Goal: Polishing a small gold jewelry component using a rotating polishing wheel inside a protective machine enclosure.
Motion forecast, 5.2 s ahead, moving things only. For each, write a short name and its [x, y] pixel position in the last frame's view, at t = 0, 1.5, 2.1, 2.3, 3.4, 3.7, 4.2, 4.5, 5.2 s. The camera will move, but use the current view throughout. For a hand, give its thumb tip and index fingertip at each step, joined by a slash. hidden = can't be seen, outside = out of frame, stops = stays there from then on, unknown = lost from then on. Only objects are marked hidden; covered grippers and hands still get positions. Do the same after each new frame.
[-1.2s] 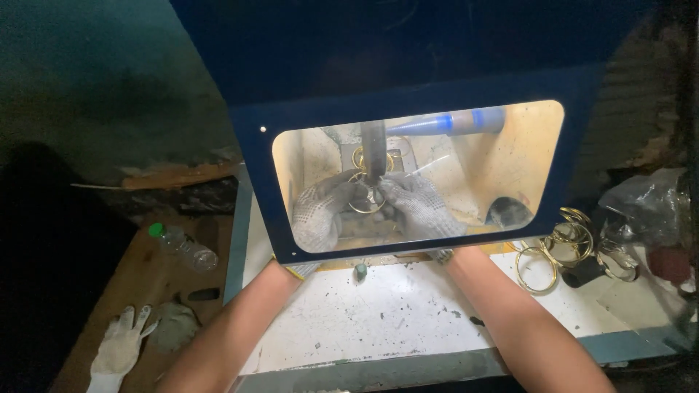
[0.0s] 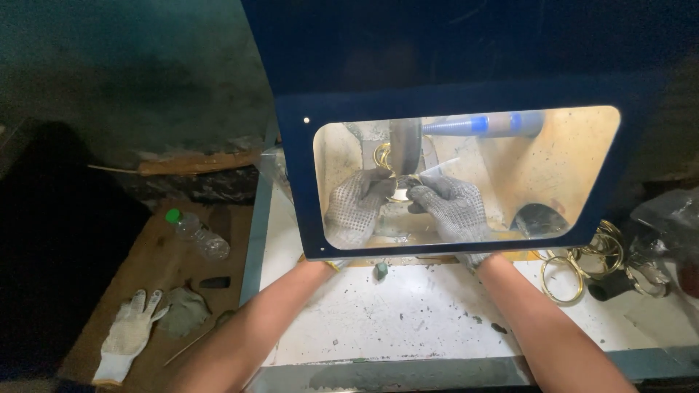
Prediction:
gold bangle: [401, 191] [382, 182] [385, 178] [383, 177] [385, 173] [385, 178] [384, 176] [383, 174] [384, 181]
green polishing compound stick: [380, 271] hidden [391, 194] [390, 184] [396, 178] [401, 179] [396, 179] [391, 175] [384, 243]
left hand: [389, 181]/[389, 171] [360, 190]/[360, 172] [379, 166]/[378, 157] [370, 176]/[374, 172] [379, 165]/[376, 157] stops
right hand: [401, 193]/[407, 182] [355, 275]/[365, 284] [379, 194]/[395, 177] [381, 191]/[388, 173] [383, 169]/[394, 164] [396, 165]/[408, 158] [383, 167]/[401, 155] [382, 170]/[396, 161] [380, 242]/[383, 225]

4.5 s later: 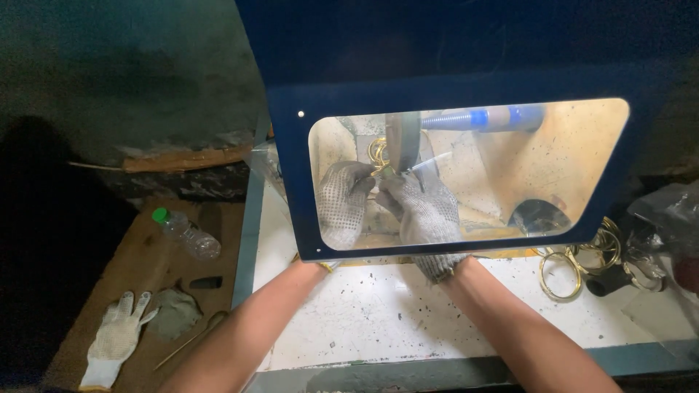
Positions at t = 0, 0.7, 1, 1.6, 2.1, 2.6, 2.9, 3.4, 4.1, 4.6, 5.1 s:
gold bangle: [381, 172] [382, 180] [384, 181] [392, 190] [399, 191] [399, 189] stops
green polishing compound stick: [390, 175] [383, 244] [381, 271] stops
left hand: [377, 164]/[372, 156] [377, 167]/[372, 156] [376, 172]/[377, 162] [390, 171]/[391, 162] [394, 169]/[389, 164] [392, 170]/[390, 165] [392, 168]/[391, 164] [389, 169]/[387, 166] [391, 173]/[392, 164] [397, 177]/[398, 166] [391, 184]/[394, 169]
right hand: [381, 169]/[395, 160] [380, 244]/[382, 226] [387, 226]/[393, 220] [386, 198]/[386, 197] [385, 199]/[389, 200] [386, 192]/[391, 196] [384, 189]/[390, 190] [379, 192]/[387, 184] [378, 197]/[389, 184] [382, 191]/[387, 191] [394, 192]/[388, 194]

